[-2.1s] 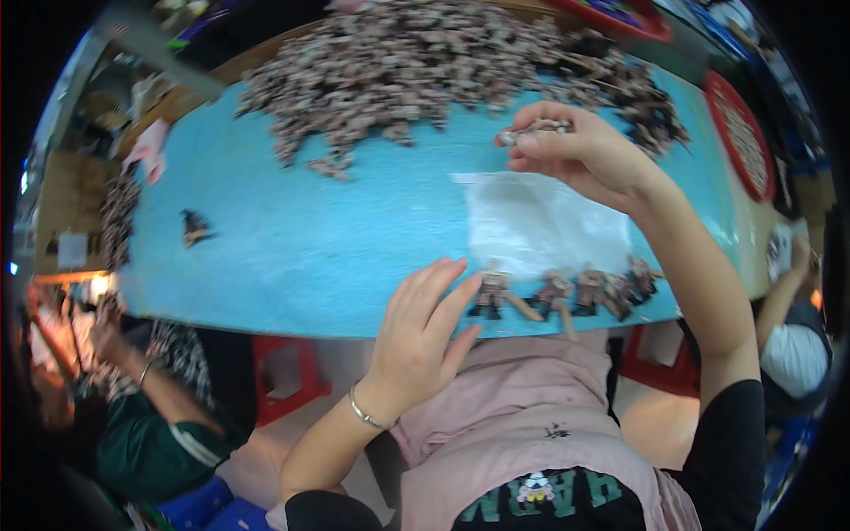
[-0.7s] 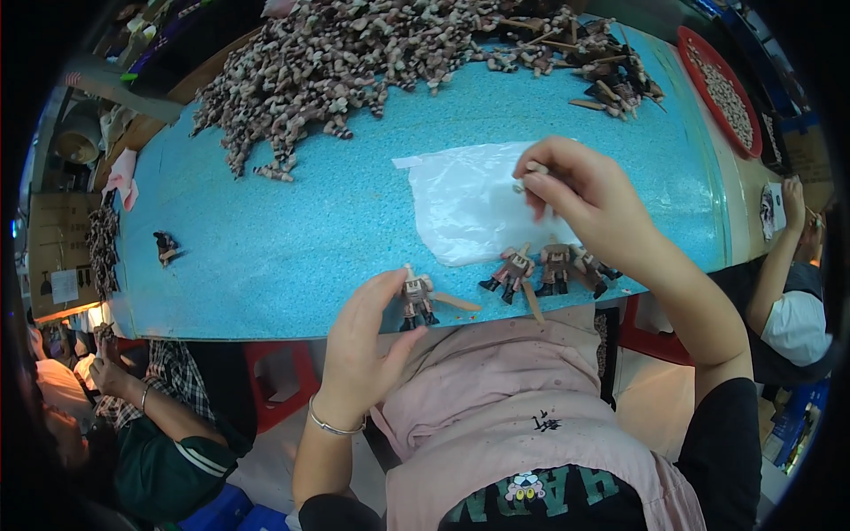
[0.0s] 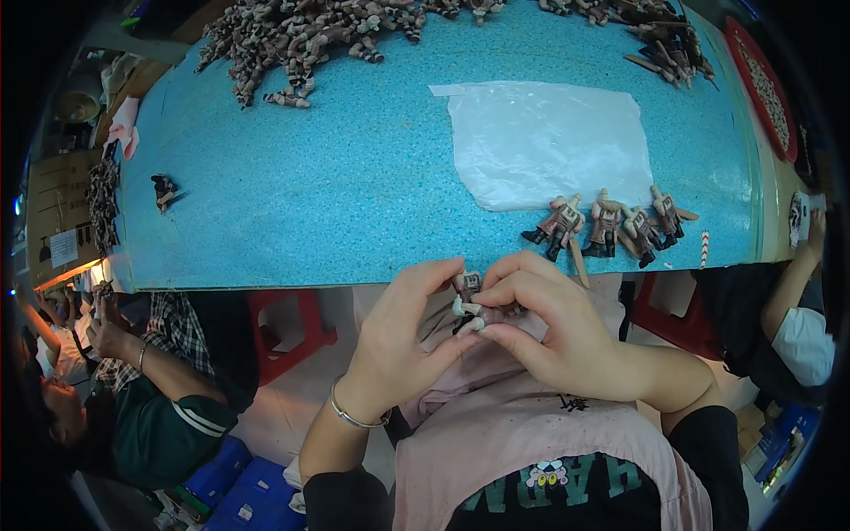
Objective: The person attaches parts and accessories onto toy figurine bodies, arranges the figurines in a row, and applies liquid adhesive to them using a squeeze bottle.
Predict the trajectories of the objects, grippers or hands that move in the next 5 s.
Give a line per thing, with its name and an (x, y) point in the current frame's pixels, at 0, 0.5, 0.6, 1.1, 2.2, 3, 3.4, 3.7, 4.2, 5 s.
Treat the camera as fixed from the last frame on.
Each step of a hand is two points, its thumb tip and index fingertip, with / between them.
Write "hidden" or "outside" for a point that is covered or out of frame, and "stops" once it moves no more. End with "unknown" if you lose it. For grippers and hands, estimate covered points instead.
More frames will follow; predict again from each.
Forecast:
toy figurine body with sword: (467, 292) (472, 286) (472, 288) (438, 303) (477, 324) (471, 337) (212, 215) (171, 203) stops
toy figurine arms piece: (483, 316) (482, 315) (481, 315) (431, 297) (470, 337) (467, 345) (219, 226) (178, 208) hidden hidden
toy figurine arms piece: hidden hidden hidden hidden hidden hidden hidden outside (566, 61) (573, 112)
left hand: (475, 334)/(458, 262) (465, 325)/(459, 277) (460, 317)/(459, 281) (410, 317)/(398, 286) (475, 349)/(448, 305) (486, 376)/(478, 319) (238, 221)/(219, 202) (191, 204)/(172, 188) (498, 264)/(512, 212) (526, 260)/(571, 208)
right hand: (491, 334)/(486, 305) (489, 333)/(488, 304) (487, 333)/(487, 306) (499, 309)/(509, 262) (481, 353)/(488, 321) (487, 347)/(462, 304) (517, 35)/(512, 16) (481, 0)/outside (578, 68)/(562, 53) (577, 117)/(568, 99)

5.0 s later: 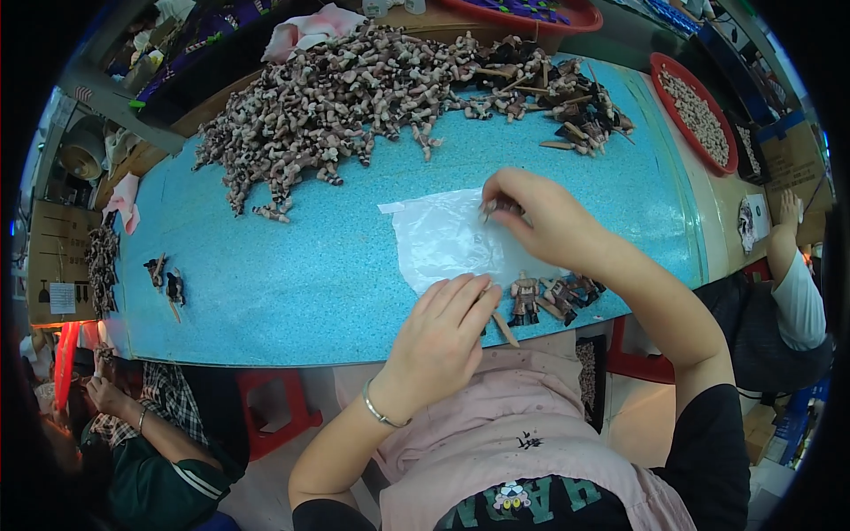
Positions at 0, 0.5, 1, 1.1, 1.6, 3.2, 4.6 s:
toy figurine body with sword: (494, 313) (446, 331) (430, 351) (431, 351) (427, 352) (440, 386) (439, 389)
toy figurine arms piece: (498, 207) (511, 223) (445, 369) (446, 368) (447, 362) (436, 381) (435, 397)
left hand: (469, 335)/(499, 289) (446, 362)/(443, 311) (444, 385)/(425, 336) (444, 385)/(425, 338) (429, 369)/(427, 342) (437, 388)/(431, 371) (456, 412)/(448, 367)
right hand: (502, 211)/(493, 197) (503, 236)/(494, 223) (461, 375)/(440, 356) (459, 378)/(438, 359) (455, 374)/(443, 354) (454, 371)/(469, 377) (454, 391)/(434, 363)

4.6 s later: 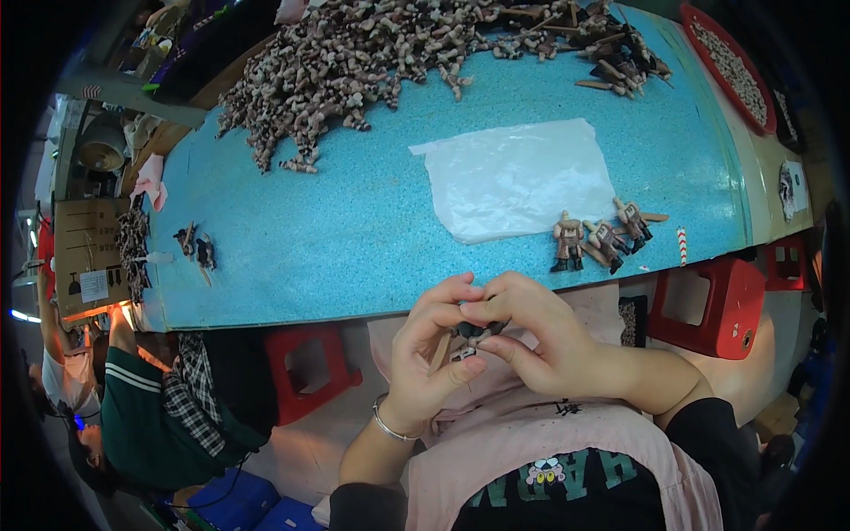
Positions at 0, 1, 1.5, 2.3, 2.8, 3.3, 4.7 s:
toy figurine body with sword: (469, 339) (209, 247) stops
toy figurine body with sword: (567, 242) (567, 242) (562, 242) (498, 279) (483, 296) (491, 294) (510, 335)
toy figurine arms piece: hidden (475, 90) (548, 139) (548, 187) (498, 316) (504, 307) (500, 331)
left hand: (488, 367)/(481, 317) (239, 253)/(222, 237) (541, 285)/(553, 230) (500, 313)/(486, 254) (501, 331)/(485, 280) (487, 323)/(480, 281) (500, 337)/(502, 311)
right hand: (487, 345)/(465, 312) (478, 81)/(470, 79) (542, 147)/(531, 125) (549, 186)/(530, 190) (513, 325)/(495, 304) (511, 318)/(503, 299) (516, 329)/(529, 338)

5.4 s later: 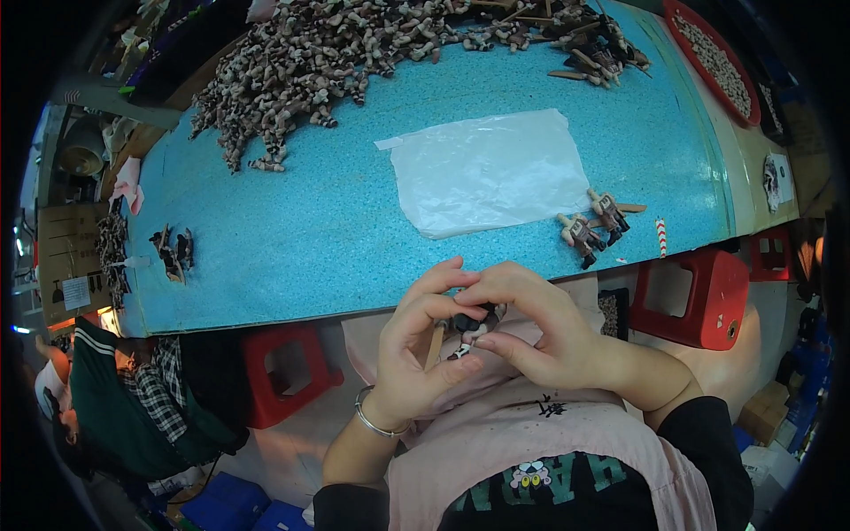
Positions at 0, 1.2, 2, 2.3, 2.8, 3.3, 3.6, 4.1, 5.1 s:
toy figurine body with sword: (469, 329) (316, 291) (247, 266) (189, 266) hidden hidden hidden hidden hidden
toy figurine body with sword: (580, 238) (580, 238) (580, 238) (580, 238) (580, 238) (583, 239) (549, 236) (484, 268) (476, 288)
toy figurine arms piece: (466, 344) (328, 289) (253, 275) hidden hidden hidden hidden hidden hidden
toy figurine arms piece: hidden hidden (486, 58) (494, 55) (493, 162) (553, 123) (580, 172) (515, 259) (485, 300)
left hand: (484, 366)/(479, 313) (329, 317)/(316, 289) (269, 272)/(244, 257) (204, 272)/(187, 259) (561, 290)/(553, 223) (583, 274)/(573, 213) (538, 268)/(533, 213) (476, 305)/(472, 252) (466, 305)/(462, 278)
right hand: (481, 343)/(464, 301) (467, 46)/(472, 36) (494, 61)/(479, 49) (500, 65)/(487, 52) (495, 165)/(488, 154) (549, 126)/(536, 118) (589, 159)/(558, 160) (530, 273)/(510, 251) (496, 312)/(481, 289)

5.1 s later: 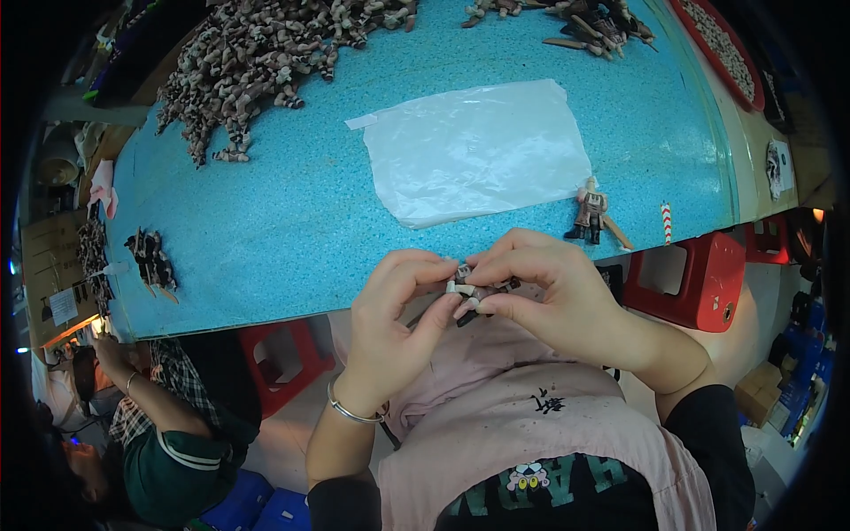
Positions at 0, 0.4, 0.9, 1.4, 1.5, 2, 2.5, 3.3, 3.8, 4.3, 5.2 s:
toy figurine body with sword: (465, 287) (469, 285) (470, 336) (481, 323) (470, 308) (448, 331) (414, 306) (409, 321) (406, 321) (169, 260) hidden
toy figurine body with sword: (588, 212) (588, 212) (588, 212) (588, 212) (588, 212) (588, 212) (588, 212) (588, 212) (588, 212) (588, 212) (512, 290)
toy figurine arms piece: (475, 295) (465, 276) (456, 317) (471, 317) (466, 313) (458, 333) (435, 304) (430, 317) (428, 314) hidden hidden
toy figurine arms piece: hidden hidden hidden hidden hidden hidden (484, 11) (510, 124) (495, 127) (623, 136) (540, 278)
left hand: (454, 300)/(449, 270) (445, 293)/(437, 267) (440, 313)/(438, 290) (478, 329)/(468, 300) (474, 328)/(439, 280) (472, 357)/(465, 305) (446, 336)/(432, 288) (441, 356)/(430, 299) (431, 347)/(421, 290) (197, 260)/(170, 242) (497, 317)/(491, 238)
right hand: (488, 308)/(470, 284) (491, 284)/(482, 245) (492, 312)/(501, 341) (481, 324)/(494, 323) (477, 330)/(484, 305) (470, 339)/(449, 287) (503, 6)/(473, 2) (508, 134)/(502, 121) (493, 135)/(487, 120) (626, 117)/(595, 115) (557, 291)/(534, 266)

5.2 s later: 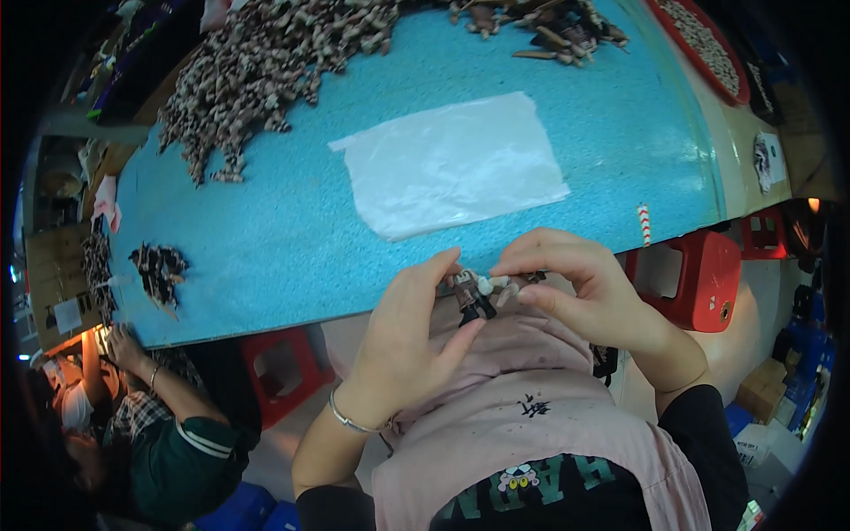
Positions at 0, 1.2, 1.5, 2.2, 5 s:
toy figurine body with sword: (470, 295) (464, 299) (460, 297) (484, 322) (159, 255)
toy figurine arms piece: (507, 284) (475, 296) (451, 290) (475, 333) hidden
left hand: (471, 323)/(458, 249) (449, 305)/(446, 281) (437, 315)/(428, 295) (486, 341)/(472, 315) (161, 247)/(151, 242)
right hand: (525, 296)/(500, 273) (480, 317)/(465, 286) (505, 290)/(501, 286) (487, 337)/(497, 332) unknown

